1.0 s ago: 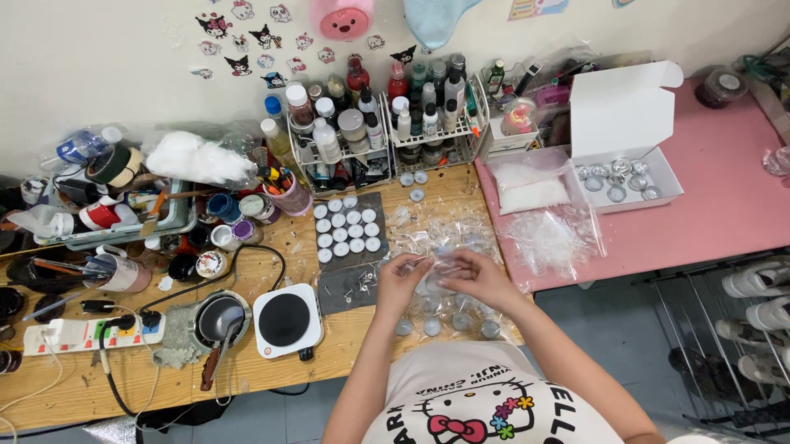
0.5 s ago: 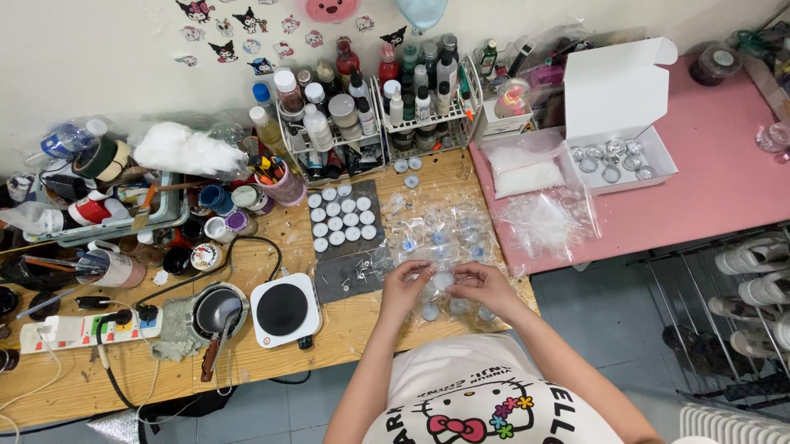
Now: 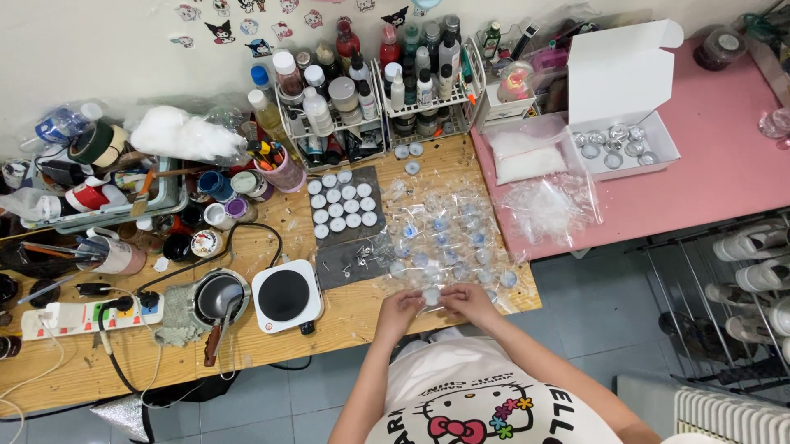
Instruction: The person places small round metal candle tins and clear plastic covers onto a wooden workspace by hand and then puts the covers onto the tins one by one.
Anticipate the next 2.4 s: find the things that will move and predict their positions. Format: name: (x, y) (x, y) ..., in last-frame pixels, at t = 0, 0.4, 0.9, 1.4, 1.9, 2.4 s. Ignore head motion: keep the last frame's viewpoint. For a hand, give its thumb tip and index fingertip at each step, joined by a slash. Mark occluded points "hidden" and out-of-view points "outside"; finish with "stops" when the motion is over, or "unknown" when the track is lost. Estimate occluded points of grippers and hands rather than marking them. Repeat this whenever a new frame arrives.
small round candle tin in clear plastic wrap: (431, 297) (418, 312) (414, 303) stops
left hand: (423, 302)/(421, 297) (411, 318)/(410, 311) (407, 305)/(401, 303) (407, 302)/(400, 301) (411, 302)/(403, 303) (313, 300)/(314, 294)
right hand: (445, 299)/(440, 294) (439, 318)/(436, 314) (427, 304)/(427, 300) (449, 315)/(450, 317) (477, 307)/(481, 309) (558, 296)/(560, 309)

